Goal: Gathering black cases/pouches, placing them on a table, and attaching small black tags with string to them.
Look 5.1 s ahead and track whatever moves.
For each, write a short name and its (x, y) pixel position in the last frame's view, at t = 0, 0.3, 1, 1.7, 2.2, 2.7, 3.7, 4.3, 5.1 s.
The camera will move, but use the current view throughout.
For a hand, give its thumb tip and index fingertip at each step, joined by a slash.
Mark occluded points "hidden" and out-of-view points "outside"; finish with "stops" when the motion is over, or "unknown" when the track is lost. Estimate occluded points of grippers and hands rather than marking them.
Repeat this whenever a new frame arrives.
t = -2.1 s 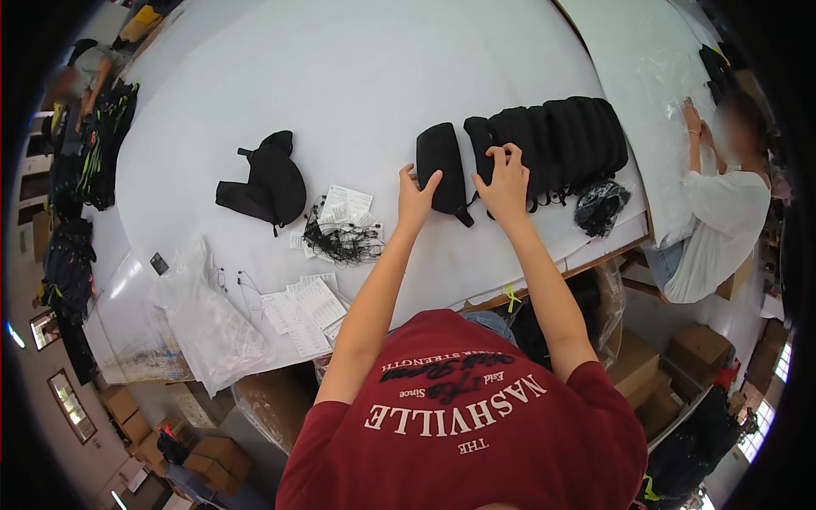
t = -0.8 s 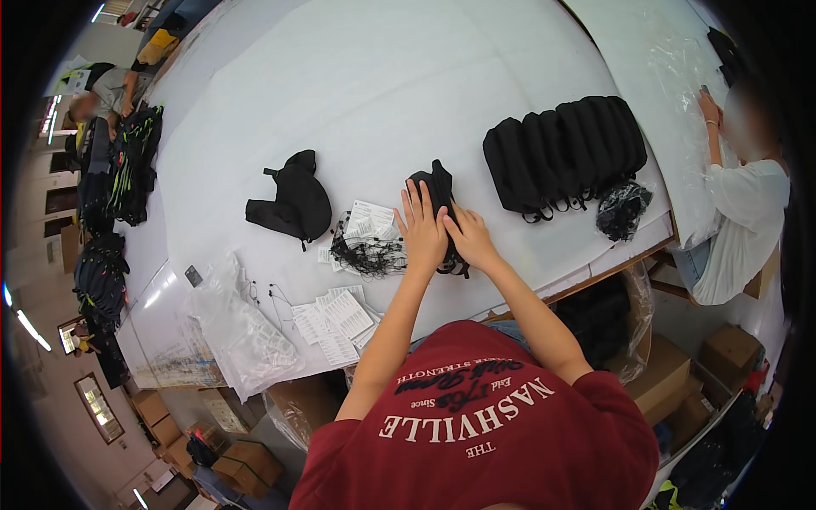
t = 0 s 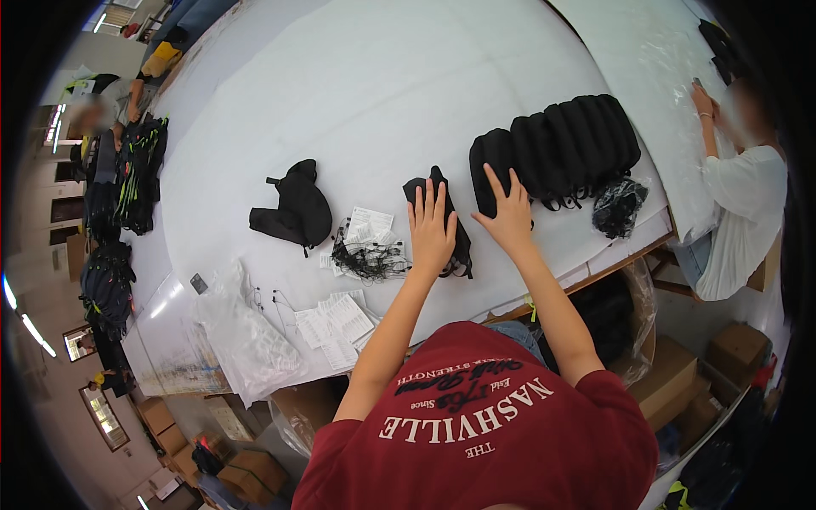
black zip pouch: (483, 170) (486, 168) (456, 207) (451, 199) (458, 204) stops
black zip pouch: (502, 159) (505, 159) (476, 204) (477, 201) stops
black zip pouch: (524, 156) (524, 156) (524, 156) (525, 145) (486, 188) (500, 200) (496, 189) stops
black zip pouch: (543, 154) (543, 154) (543, 154) (543, 154) (543, 154) (543, 154) (533, 168) (513, 181) (510, 188)
left hand: (453, 213)/(442, 183) (453, 212)/(443, 182) (466, 215)/(455, 186) (483, 217)/(469, 180) (494, 215)/(482, 179) (505, 213)/(506, 185) (496, 213)/(496, 187) (510, 214)/(510, 187) (517, 211)/(518, 185)
right hand: (483, 209)/(491, 168) (492, 208)/(490, 175) (495, 208)/(487, 190) (521, 181)/(527, 153) (513, 205)/(513, 196) (513, 225)/(513, 211) (557, 178)/(560, 150) (534, 184)/(540, 166) (527, 187)/(536, 155)

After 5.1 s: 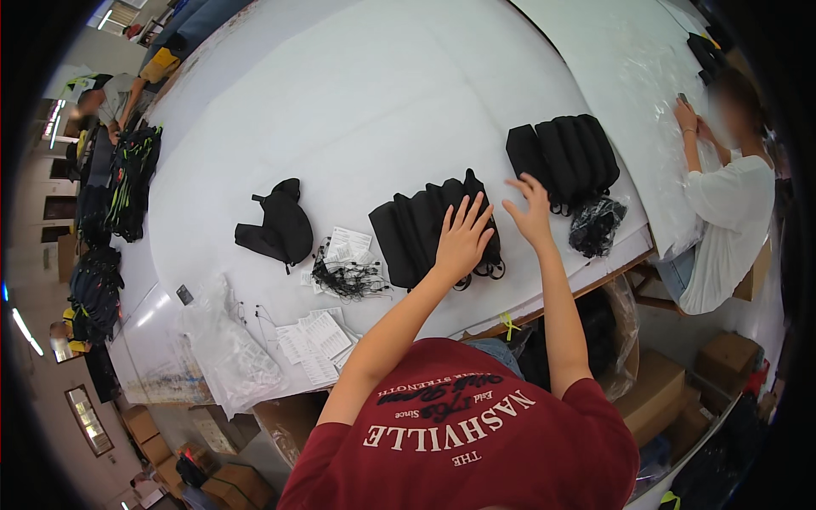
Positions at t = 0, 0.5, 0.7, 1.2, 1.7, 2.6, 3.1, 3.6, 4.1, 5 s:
black zip pouch: (408, 233) (408, 233) (408, 233) (408, 233) (408, 233) (408, 233) (408, 233) (408, 233) (411, 239) (405, 258)
black zip pouch: (425, 227) (425, 227) (425, 227) (425, 227) (425, 227) (425, 227) (425, 227) (425, 227) (428, 235) (417, 259)
black zip pouch: (439, 219) (439, 219) (439, 219) (439, 219) (439, 219) (439, 219) (439, 219) (439, 219) (442, 231) (429, 258)
black zip pouch: (454, 210) (454, 210) (454, 210) (454, 210) (454, 210) (454, 210) (454, 210) (454, 210) (458, 225) (434, 270)
black zip pouch: (477, 210) (477, 206) (477, 206) (477, 206) (477, 206) (477, 206) (477, 206) (477, 206) (477, 220) (455, 255)
black zip pouch: (527, 157) (508, 193) (501, 201) (497, 201) (495, 197) (495, 197) (495, 197) (495, 197) (494, 214) (464, 259)
black zip pouch: (553, 159) (553, 159) (553, 159) (545, 155) (515, 198) (512, 190) (512, 190) (512, 190) (509, 210) (475, 261)
black zip pouch: (574, 154) (574, 154) (574, 154) (574, 154) (574, 154) (525, 198) (524, 202) (536, 205) (530, 205) (518, 209)
black zip pouch: (592, 152) (592, 152) (592, 152) (592, 152) (592, 152) (592, 152) (580, 144) (561, 190) (545, 200) (513, 236)
left hand: (491, 232)/(492, 206) (494, 223)/(493, 194) (506, 225)/(508, 196) (506, 230)/(501, 197) (511, 226)/(507, 191) (533, 222)/(536, 191) (532, 228)/(529, 193) (377, 253)/(354, 239) (399, 245)/(383, 240) (445, 237)/(421, 217)
right hand: (502, 207)/(512, 176) (521, 209)/(523, 194) (510, 228)/(508, 213) (555, 171)/(564, 146) (517, 217)/(512, 204) (529, 228)/(532, 207) (587, 162)/(596, 144) (563, 207)/(555, 202) (550, 210)/(546, 201) (505, 229)/(513, 209)

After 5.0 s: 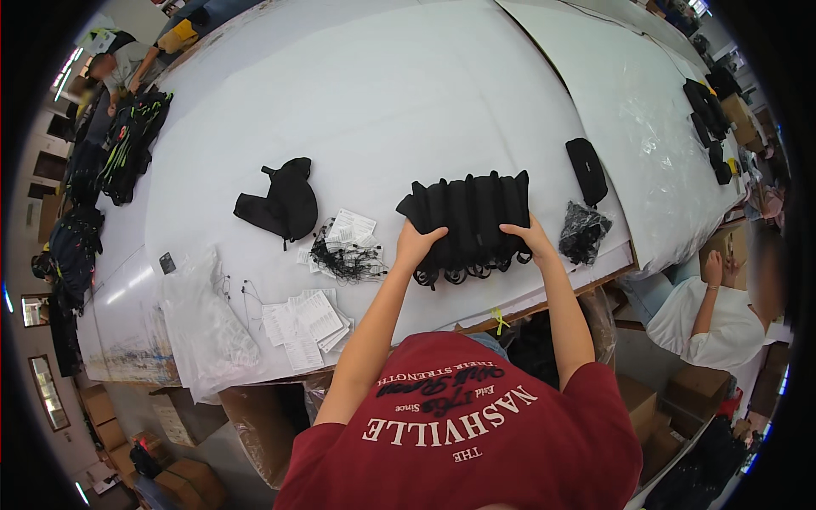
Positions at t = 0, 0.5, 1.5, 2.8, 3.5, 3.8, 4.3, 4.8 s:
black zip pouch: (412, 219) (247, 302) (344, 448) hidden hidden hidden hidden hidden
black zip pouch: (423, 223) (243, 314) (328, 448) hidden hidden hidden hidden hidden
black zip pouch: (436, 223) (248, 310) (328, 444) hidden hidden hidden hidden hidden
black zip pouch: (447, 223) (252, 310) (326, 440) hidden hidden hidden hidden hidden
black zip pouch: (460, 223) (244, 320) (319, 440) hidden hidden hidden hidden hidden
black zip pouch: (473, 221) (246, 317) (316, 437) hidden hidden hidden hidden hidden
black zip pouch: (485, 219) (250, 313) (314, 434) hidden hidden hidden hidden hidden
black zip pouch: (497, 218) (253, 308) (312, 431) hidden hidden hidden hidden hidden
black zip pouch: (510, 214) (409, 165) (354, 385) hidden hidden hidden hidden hidden
black zip pouch: (523, 210) (230, 318) (305, 428) hidden hidden hidden hidden hidden
bunch of black pouches: hidden hidden hidden hidden (504, 385) (504, 385) (500, 378) (524, 374)
left hand: (444, 228)/(421, 209) (307, 282)/(284, 266) (362, 434)/(364, 437) (313, 441)/(314, 435) (470, 382)/(475, 384) (489, 345)/(460, 339) (490, 349)/(479, 346) (506, 353)/(498, 350)
right hand: (501, 226)/(508, 211) (377, 235)/(384, 200) (352, 410)/(337, 393) (305, 411)/(304, 412) (516, 417)/(515, 414) (508, 403)/(486, 399) (484, 398)/(472, 394) (515, 395)/(505, 382)

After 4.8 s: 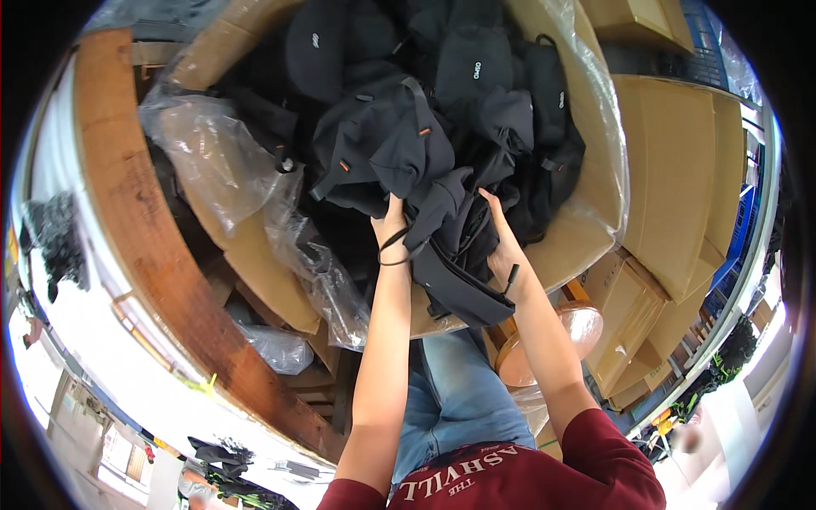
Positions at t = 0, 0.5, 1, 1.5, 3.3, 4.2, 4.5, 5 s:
bunch of black pouches: (421, 191) (332, 363) (197, 501) (210, 463) (205, 457) stops
bunch of black pouches: hidden hidden hidden hidden (446, 146) (484, 167) (468, 248) outside
left hand: (391, 181)/(393, 181) (258, 279)/(243, 230) (183, 472)/(172, 457) (226, 469)/(239, 461) (398, 147)/(401, 154) (434, 179)/(437, 180) (332, 353)/(348, 303) outside
right hand: (483, 189)/(453, 196) (445, 270)/(388, 264) (176, 497)/(173, 467) (193, 447)/(174, 406) (527, 269)/(528, 255) (546, 165)/(537, 148) (645, 227)/(602, 130) unknown

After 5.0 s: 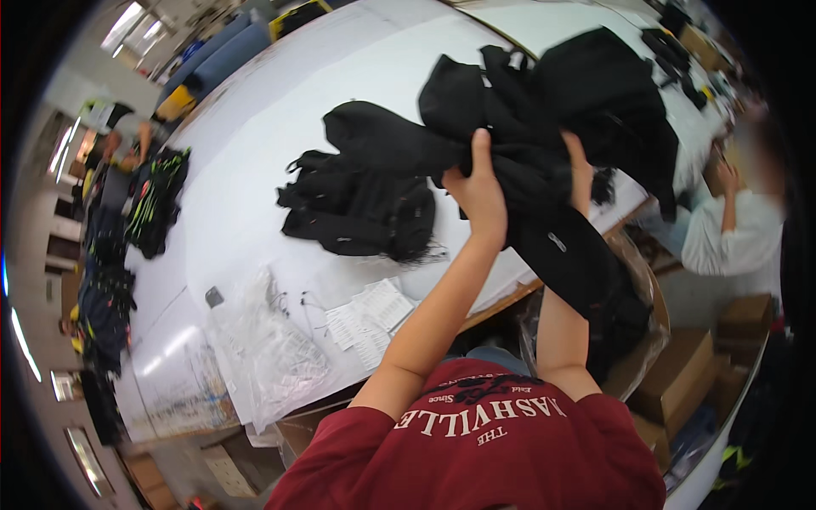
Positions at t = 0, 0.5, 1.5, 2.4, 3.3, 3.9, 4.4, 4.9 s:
bunch of black pouches: (529, 147) (358, 187) (347, 202) (354, 201) stops
black pouch with logo: hidden hidden (340, 321) (310, 265) (327, 299) stops
bundle of black tag strings: (414, 249) (414, 249) (414, 249) (414, 249) (412, 248) (434, 255) (475, 237) (468, 253)
left hand: (478, 132)/(476, 133) (297, 209)/(303, 220) (293, 289)/(284, 291) (292, 278)/(297, 272) (325, 343)/(329, 342) (357, 332)/(337, 338) (350, 335)/(335, 340) (328, 353)/(317, 348)
right hand: (557, 131)/(554, 123) (318, 174)/(346, 173) (357, 195)/(337, 156) (448, 266)/(451, 259) (423, 251)/(428, 245) (452, 239)/(457, 239) (489, 219)/(492, 218) (557, 233)/(558, 230)

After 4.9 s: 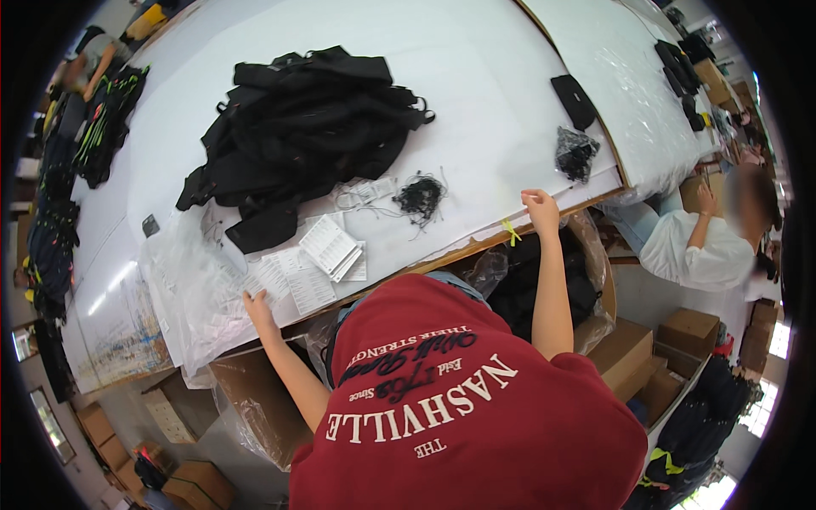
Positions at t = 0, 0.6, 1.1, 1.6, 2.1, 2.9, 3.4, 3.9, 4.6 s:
white barcode label sheet: (310, 288) (325, 292) (296, 272) stops
small black hang tag: hidden (310, 313) (288, 301) (348, 422) (312, 412) (278, 295) (285, 281) (351, 254) (382, 264)
single black tag string: hidden hidden hidden hidden hidden (453, 163) (470, 176) (434, 214) (405, 234)
left hand: (261, 288)/(249, 281) (325, 305)/(310, 311) (302, 286)/(291, 292) (344, 409)/(344, 422) (308, 399)/(316, 399) (268, 278)/(277, 276) (279, 263)/(287, 264) (358, 246)/(350, 240) (377, 280)/(349, 238)
right hand: (521, 197)/(522, 194) (433, 202)/(430, 200) (450, 205)/(447, 204) (456, 143)/(463, 140) (444, 157)/(450, 158) (461, 150)/(462, 152) (483, 200)/(486, 193) (439, 211)/(443, 211) (406, 233)/(410, 225)

